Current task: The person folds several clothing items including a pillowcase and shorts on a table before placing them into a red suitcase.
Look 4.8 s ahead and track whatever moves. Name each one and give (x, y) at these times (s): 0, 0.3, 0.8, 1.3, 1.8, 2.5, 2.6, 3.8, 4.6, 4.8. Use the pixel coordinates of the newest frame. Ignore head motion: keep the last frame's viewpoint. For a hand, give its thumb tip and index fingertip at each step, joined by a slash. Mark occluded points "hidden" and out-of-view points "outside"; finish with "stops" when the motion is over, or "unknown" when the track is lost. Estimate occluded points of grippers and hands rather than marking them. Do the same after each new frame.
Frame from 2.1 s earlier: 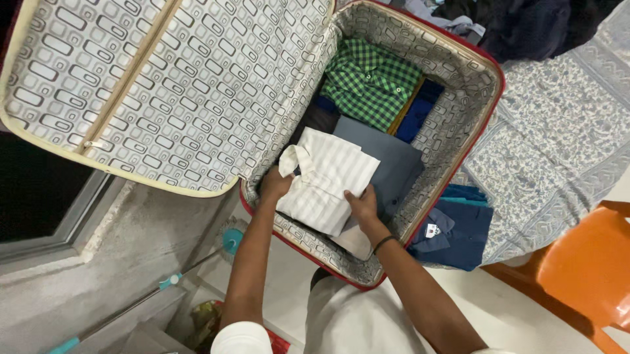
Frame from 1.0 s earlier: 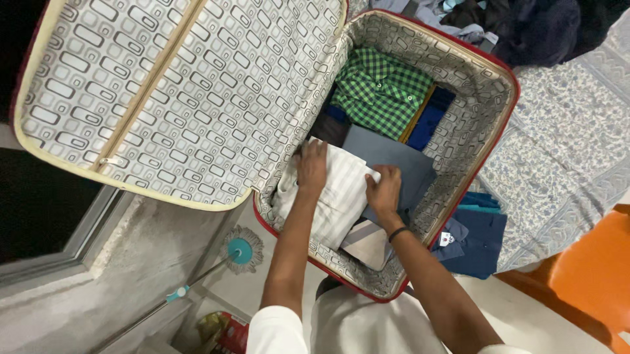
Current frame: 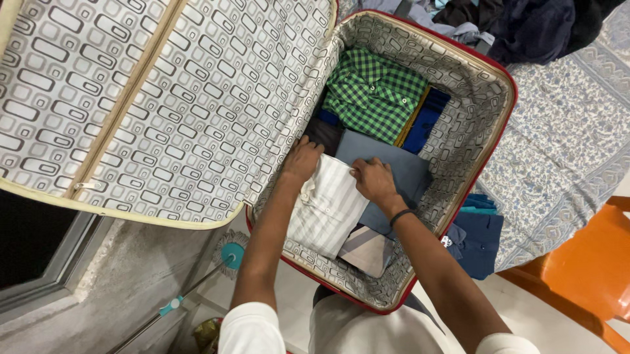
navy folded polo shirt: (474, 244) (474, 244) (474, 244) (474, 244) (474, 244) (434, 224) (433, 222) (492, 247) (363, 156) (353, 140)
left hand: (312, 155)/(317, 152) (319, 155)/(318, 144) (334, 164)/(321, 148) (329, 170)/(311, 155) (414, 229)/(411, 206) (417, 232)/(391, 212) (415, 232)/(389, 211) (432, 225)/(440, 213) (341, 150)/(332, 134) (333, 133)/(320, 117)
right hand: (353, 170)/(354, 169) (354, 175)/(358, 162) (345, 192)/(346, 166) (342, 203)/(343, 174) (417, 247)/(420, 215) (450, 229)/(472, 212) (451, 229)/(473, 214) (533, 272)/(539, 233) (389, 164)/(395, 145) (378, 149)/(385, 134)

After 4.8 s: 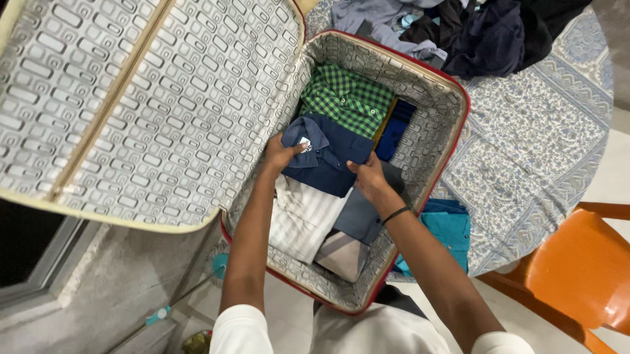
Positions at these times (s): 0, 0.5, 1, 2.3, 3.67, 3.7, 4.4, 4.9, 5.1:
navy folded polo shirt: (326, 155) (316, 149) (316, 151) (310, 151) (312, 146) stops
teal folded polo shirt: (440, 239) (440, 239) (440, 239) (440, 239) (405, 234) (404, 234) (407, 237) (421, 250) (446, 259)
left hand: (306, 148)/(295, 134) (295, 140)/(276, 129) (294, 143)/(271, 131) (313, 145)/(305, 120) (387, 248)/(385, 226) (387, 248)/(385, 227) (387, 249)/(385, 227) (396, 256)/(394, 229) (414, 242)/(409, 230)
right hand: (348, 163)/(355, 150) (335, 161)/(346, 144) (335, 164)/(347, 154) (310, 177)/(323, 145) (422, 243)/(440, 228) (420, 243)/(439, 229) (414, 246)/(433, 238) (432, 256)/(439, 242) (462, 264)/(471, 250)

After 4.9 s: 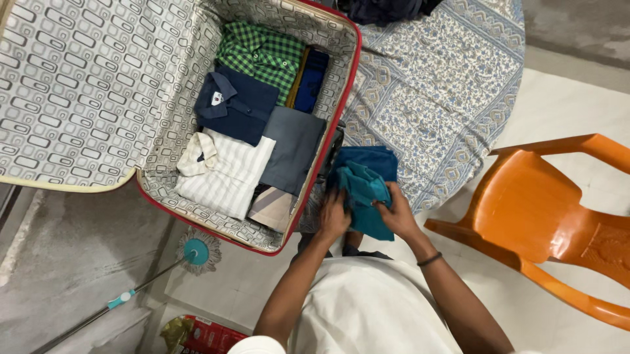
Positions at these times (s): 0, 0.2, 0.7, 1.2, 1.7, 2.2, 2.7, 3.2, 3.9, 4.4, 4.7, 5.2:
teal folded polo shirt: (365, 199) (385, 201) (347, 158) (293, 173) (297, 185) (290, 186) (291, 187) (293, 189) (283, 184) stops
blue folded cloth: (370, 161) (370, 161) (370, 161) (370, 161) (370, 161) (370, 161) (370, 161) (370, 161) (370, 161) (367, 181) (369, 183) (389, 179)
left hand: (348, 210)/(343, 185) (360, 192)/(358, 185) (301, 157)/(313, 151) (267, 190)/(261, 197) (277, 210)/(276, 213) (296, 213)/(288, 211) (268, 199)/(263, 178) (266, 191)/(262, 184) (349, 190)/(350, 179) (349, 194)/(327, 186) (350, 197)/(332, 192) (375, 200)/(379, 185)
right hand: (374, 202)/(379, 187) (394, 200)/(401, 186) (362, 142)/(363, 117) (288, 150)/(285, 140) (298, 167)/(297, 152) (293, 167)/(291, 149) (279, 172)/(270, 168) (279, 165)/(274, 155) (379, 164)/(378, 158) (384, 195)/(403, 181) (387, 197)/(407, 176) (387, 173)/(363, 141)

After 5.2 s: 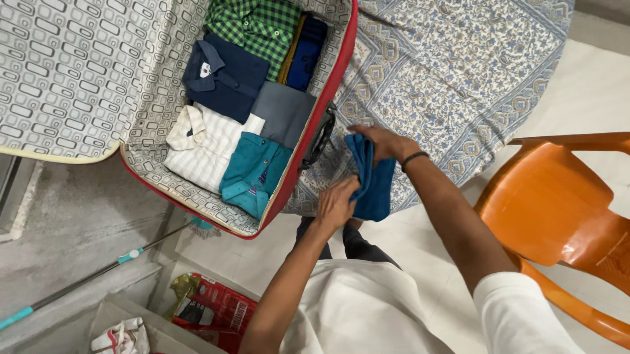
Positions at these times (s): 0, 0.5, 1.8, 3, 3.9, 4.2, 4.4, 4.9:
blue folded cloth: (371, 177) (367, 188) (277, 105) (288, 95) (291, 106) (287, 104) (283, 105) (281, 110)
left hand: (353, 199)/(357, 184) (334, 204)/(331, 188) (250, 86)/(248, 74) (282, 117)/(286, 98) (298, 108)/(302, 80) (292, 125)/(298, 99) (289, 127)/(291, 98) (293, 104)/(293, 75)
right hand: (375, 167)/(353, 130) (392, 199)/(376, 174) (315, 90)/(321, 85) (296, 115)/(312, 96) (299, 133)/(323, 118) (296, 117)/(306, 94) (303, 117)/(320, 99) (294, 129)/(314, 102)

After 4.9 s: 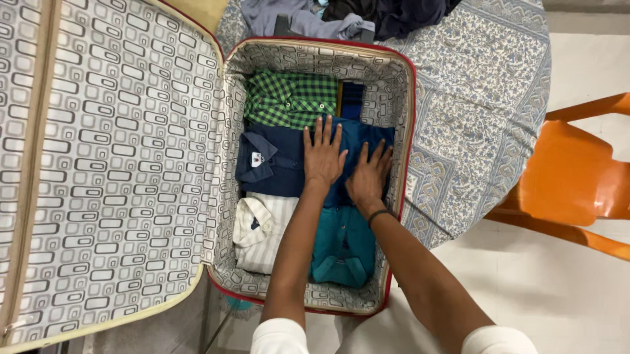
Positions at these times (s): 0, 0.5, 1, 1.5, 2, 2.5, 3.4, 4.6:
blue folded cloth: (354, 160) (366, 134) (366, 134) (366, 134) (366, 134) (366, 134) (366, 134) hidden
left hand: (346, 150)/(339, 123) (347, 189)/(342, 157) (408, 195)/(395, 179) (477, 196)/(453, 175) (504, 114)/(479, 99) (505, 91)/(485, 76) (480, 75)/(458, 66) (518, 116)/(497, 121)
right hand: (354, 173)/(366, 142) (357, 191)/(353, 168) (433, 197)/(422, 181) (487, 186)/(487, 150) (516, 110)/(510, 77) (519, 84)/(508, 52) (492, 67)/(468, 47) (539, 77)/(521, 55)

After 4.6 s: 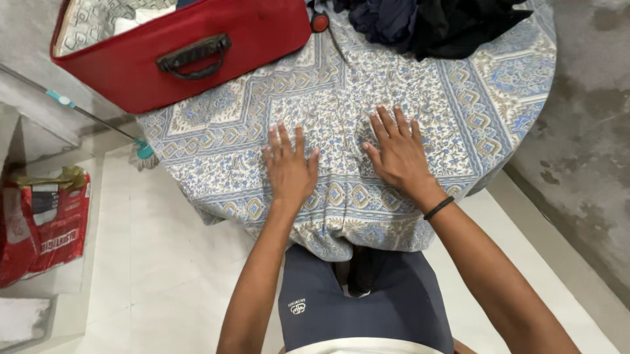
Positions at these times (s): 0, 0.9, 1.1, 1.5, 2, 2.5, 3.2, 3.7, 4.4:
dark purple-navy shorts: (384, 20) (384, 20) (384, 20) (384, 20) (384, 20) (341, 108) (350, 115) (355, 118) (356, 130)
left hand: (317, 149)/(296, 125) (309, 179)/(287, 157) (322, 166)/(297, 147) (377, 113)/(365, 93) (370, 102)/(360, 91) (340, 119)/(340, 110) (327, 121)/(333, 115) (322, 113)/(319, 139) (312, 141)/(317, 128)
right hand: (366, 144)/(374, 114) (425, 151)/(433, 122) (435, 139)/(446, 113) (391, 84)/(394, 63) (371, 63)/(374, 27) (363, 103)/(367, 104) (360, 143)/(370, 130) (376, 132)/(376, 129) (395, 137)/(389, 129)

